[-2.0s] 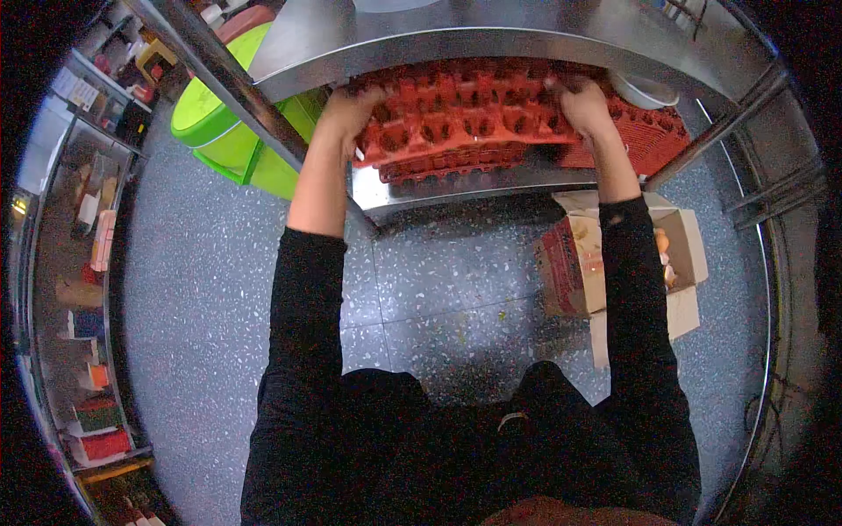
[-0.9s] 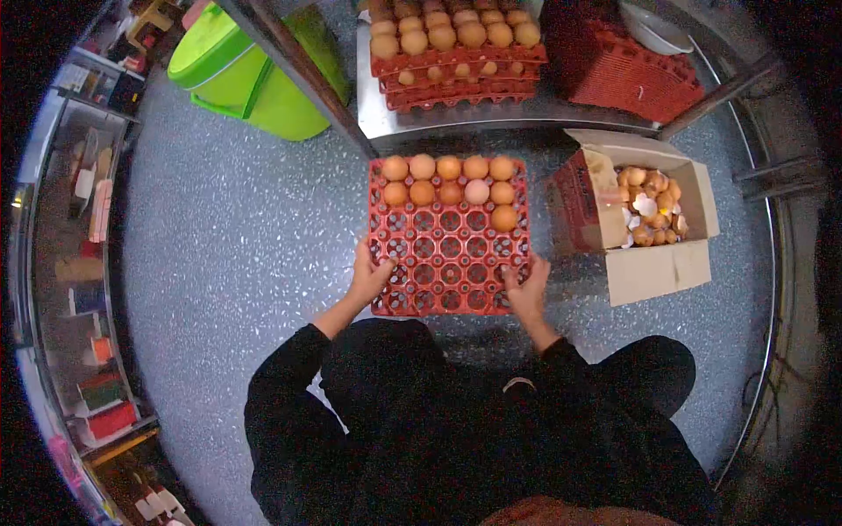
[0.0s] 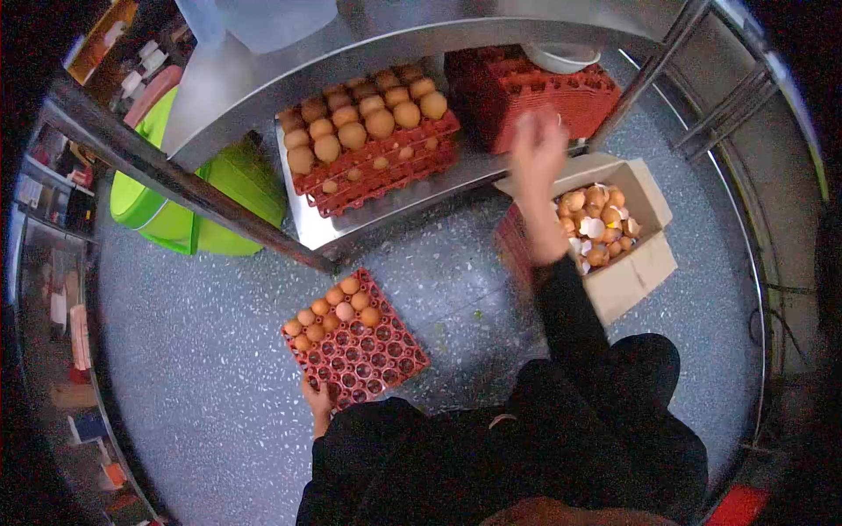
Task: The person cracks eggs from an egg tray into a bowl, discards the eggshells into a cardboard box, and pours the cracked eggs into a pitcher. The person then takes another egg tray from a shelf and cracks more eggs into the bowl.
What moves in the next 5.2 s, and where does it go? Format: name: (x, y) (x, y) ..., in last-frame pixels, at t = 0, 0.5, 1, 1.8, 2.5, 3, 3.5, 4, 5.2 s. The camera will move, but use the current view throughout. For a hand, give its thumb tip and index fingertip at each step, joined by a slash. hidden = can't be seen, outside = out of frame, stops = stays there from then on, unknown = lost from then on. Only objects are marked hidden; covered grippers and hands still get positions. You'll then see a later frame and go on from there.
white bowl: (562, 55) (561, 61) (445, 269) (439, 303) stops
brown egg: (370, 317) (370, 317) (370, 317) (349, 331) (401, 310) (424, 302) stops
pale pinkish egg: (345, 312) (345, 312) (345, 312) (330, 318) (376, 317) (420, 307) (425, 308) (421, 307) hidden
left hand: (324, 380)/(308, 373) (323, 377)/(312, 369) (324, 377)/(314, 367) (346, 316)/(345, 306) (383, 308)/(387, 299) (413, 290)/(434, 295) (420, 290)/(439, 298) (439, 302)/(436, 294) (436, 307)/(434, 296)
right hand: (522, 120)/(538, 112) (589, 48)/(597, 71) (485, 254)/(486, 246) (377, 330)/(372, 310) (420, 303)/(417, 289) (448, 297)/(451, 279) (447, 301)/(447, 285) (449, 293)/(444, 291) (441, 305)/(440, 290)

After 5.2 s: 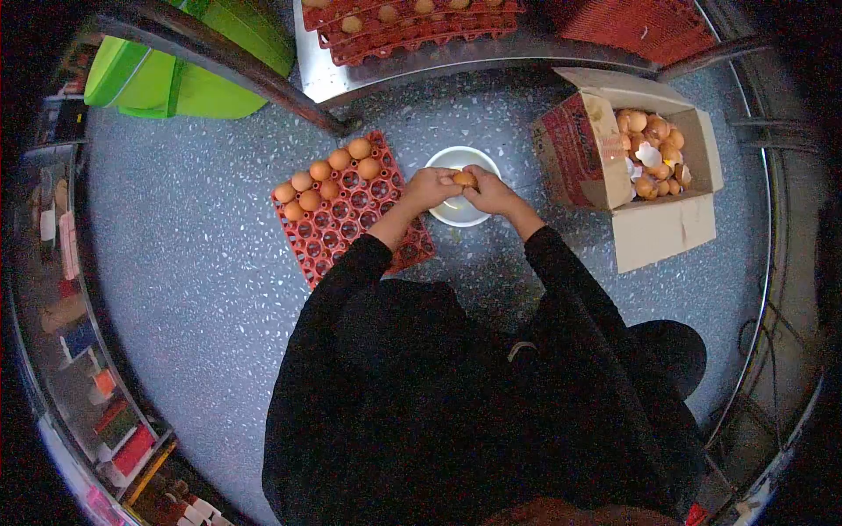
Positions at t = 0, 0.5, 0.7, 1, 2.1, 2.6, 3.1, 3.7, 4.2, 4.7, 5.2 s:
brown egg: (463, 179) (461, 179) (463, 175) (599, 141) hidden hidden hidden hidden hidden hidden hidden
pale pinkish egg: hidden hidden hidden hidden (472, 201) (477, 186) (476, 178) (485, 182) (491, 184) hidden hidden
brown egg: (368, 168) (368, 168) (368, 168) (368, 168) (366, 167) (402, 158) (449, 179) (453, 179) (460, 176) stops
left hand: (459, 190)/(457, 176) (446, 193)/(455, 179) (451, 200)/(460, 180) (592, 157)/(597, 125) (370, 176)/(370, 164) (406, 165)/(399, 147) (439, 164)/(457, 169) (459, 184)/(460, 174) (465, 185)/(464, 170) (468, 192)/(465, 176) (464, 195)/(463, 183)
right hand: (465, 188)/(466, 171) (474, 196)/(470, 173) (473, 192)/(469, 173) (592, 155)/(607, 124) (467, 194)/(466, 187) (471, 187)/(473, 171) (470, 185)/(480, 161) (489, 168)/(478, 162) (474, 185)/(471, 174) (470, 193)/(474, 178) (471, 192)/(472, 181)

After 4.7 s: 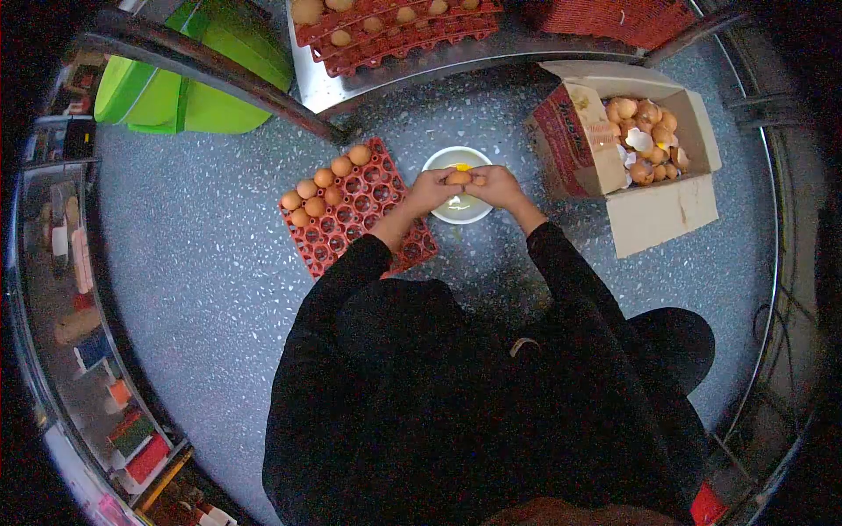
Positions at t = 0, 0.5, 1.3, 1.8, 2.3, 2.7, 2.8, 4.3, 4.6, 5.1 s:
pale pinkish egg: hidden hidden hidden hidden hidden hidden hidden (518, 153) (500, 173) (470, 167)
brown egg: (359, 154) (359, 154) (359, 154) (359, 154) (359, 154) (359, 154) (359, 154) (359, 154) (358, 154) (440, 172)
left hand: (463, 189)/(460, 174) (460, 192)/(460, 181) (459, 190)/(459, 182) (461, 187)/(458, 177) (461, 195)/(460, 175) (445, 194)/(457, 174) (443, 192)/(455, 171) (368, 164)/(362, 140) (363, 154)/(360, 143) (440, 174)/(440, 161)
right hand: (465, 190)/(470, 175) (467, 189)/(468, 179) (462, 191)/(467, 179) (459, 190)/(466, 175) (463, 192)/(468, 177) (470, 187)/(475, 182) (467, 185)/(473, 183) (505, 140)/(498, 131) (488, 157)/(481, 159) (463, 173)/(471, 150)

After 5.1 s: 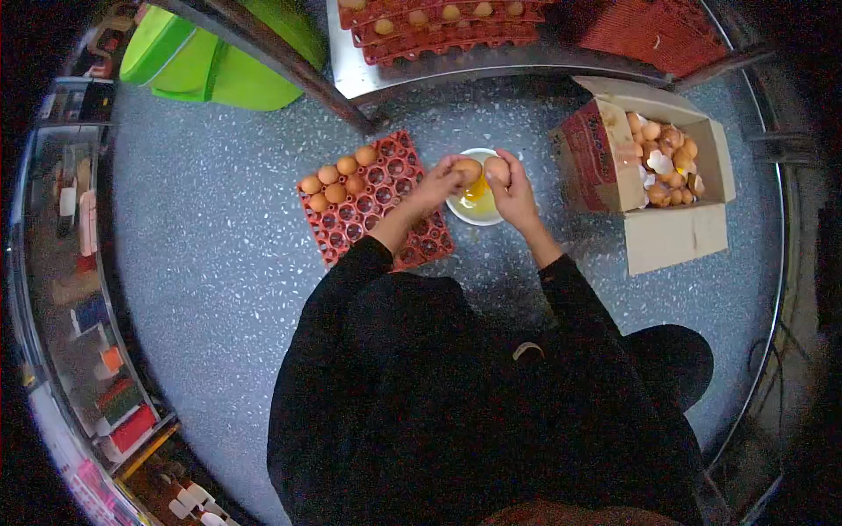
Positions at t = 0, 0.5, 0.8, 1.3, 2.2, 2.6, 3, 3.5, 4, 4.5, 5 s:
pale pinkish egg: (497, 170) (505, 179) (504, 176) (495, 181) (484, 180) (481, 182) (480, 181) (483, 181) (486, 175) (667, 159) hidden
brown egg: (466, 171) (480, 182) (479, 183) (471, 179) hidden hidden hidden hidden hidden hidden hidden
left hand: (466, 173)/(466, 160) (476, 173)/(488, 172) (475, 173)/(485, 174) (485, 184)/(478, 171) (481, 194)/(478, 179) (481, 194)/(478, 179) (477, 193)/(475, 177) (476, 189)/(472, 178) (477, 182)/(480, 166) (674, 166)/(665, 145) (522, 126)/(539, 148)
right hand: (490, 175)/(500, 154) (499, 185)/(509, 165) (500, 177)/(505, 161) (500, 172)/(490, 169) (486, 188)/(482, 180) (486, 191)/(482, 173) (487, 192)/(485, 168) (503, 197)/(491, 173) (502, 187)/(496, 170) (674, 168)/(681, 150) (525, 140)/(515, 140)

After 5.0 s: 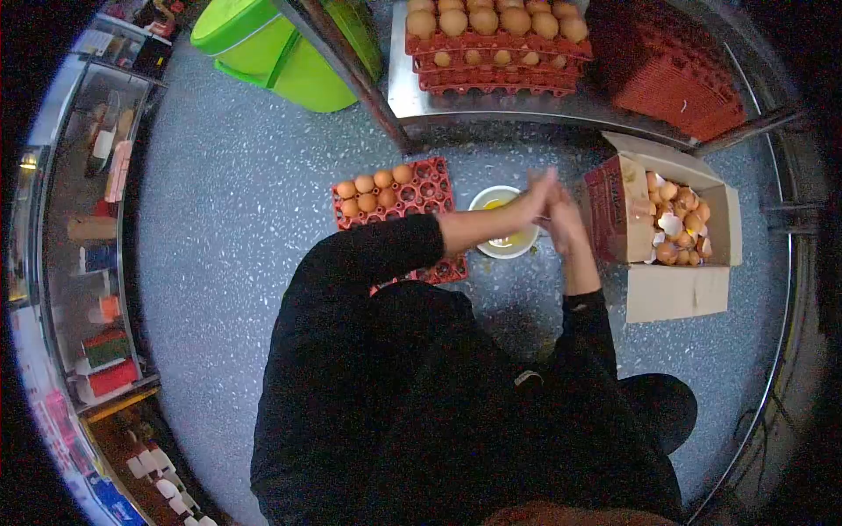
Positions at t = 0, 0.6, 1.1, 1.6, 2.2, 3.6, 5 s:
brown egg: hidden (521, 228) (517, 213) (513, 216) (515, 216) (505, 214) hidden
brown egg: (403, 174) (401, 172) (494, 214) (498, 216) (493, 213) hidden hidden
left hand: (548, 170)/(561, 193) (406, 171)/(402, 165) (495, 205)/(504, 204) (493, 193)/(517, 208) (505, 218)/(502, 207) (497, 222)/(497, 210) (612, 166)/(599, 163)
right hand: (549, 183)/(540, 183) (520, 215)/(518, 214) (510, 213)/(521, 200) (510, 221)/(523, 201) (522, 206)/(517, 207) (517, 229)/(507, 207) (607, 173)/(584, 168)

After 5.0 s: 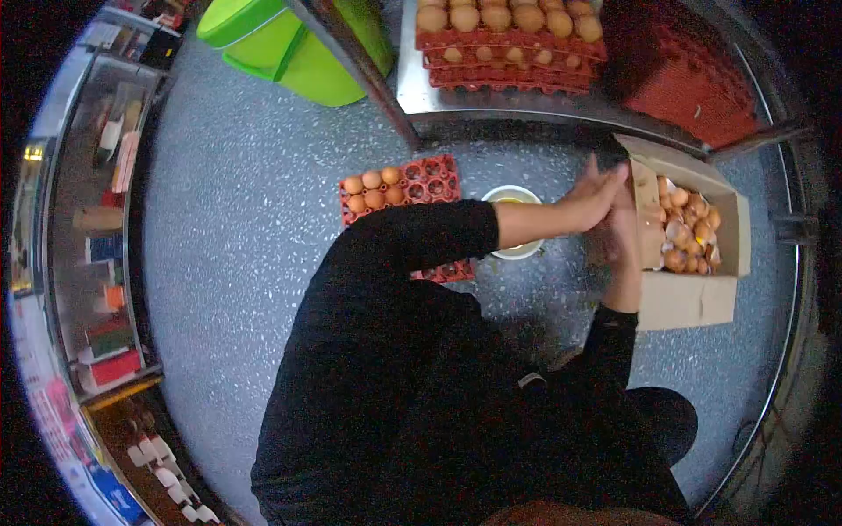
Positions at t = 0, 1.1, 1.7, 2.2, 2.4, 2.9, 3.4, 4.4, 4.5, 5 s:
brown egg: hidden (526, 226) (538, 212) (533, 215) (531, 225) hidden hidden hidden hidden hidden
brown egg: (391, 175) (403, 170) (511, 205) (510, 214) (509, 212) (515, 212) (514, 212) (548, 205) (590, 194) hidden
left hand: (624, 170)/(610, 166) (411, 170)/(400, 156) (509, 193)/(522, 201) (511, 204)/(522, 208) (515, 215)/(521, 210) (518, 220)/(517, 209) (518, 223)/(516, 210) (522, 212)/(538, 184) (561, 202)/(580, 171) (651, 243)/(651, 218)
right hand: (618, 177)/(595, 171) (518, 225)/(522, 220) (527, 214)/(546, 199) (529, 211)/(536, 201) (530, 210)/(527, 208) (522, 219)/(523, 218) (519, 222)/(527, 217) (543, 216)/(555, 195) (586, 202)/(601, 184) (702, 247)/(707, 243)

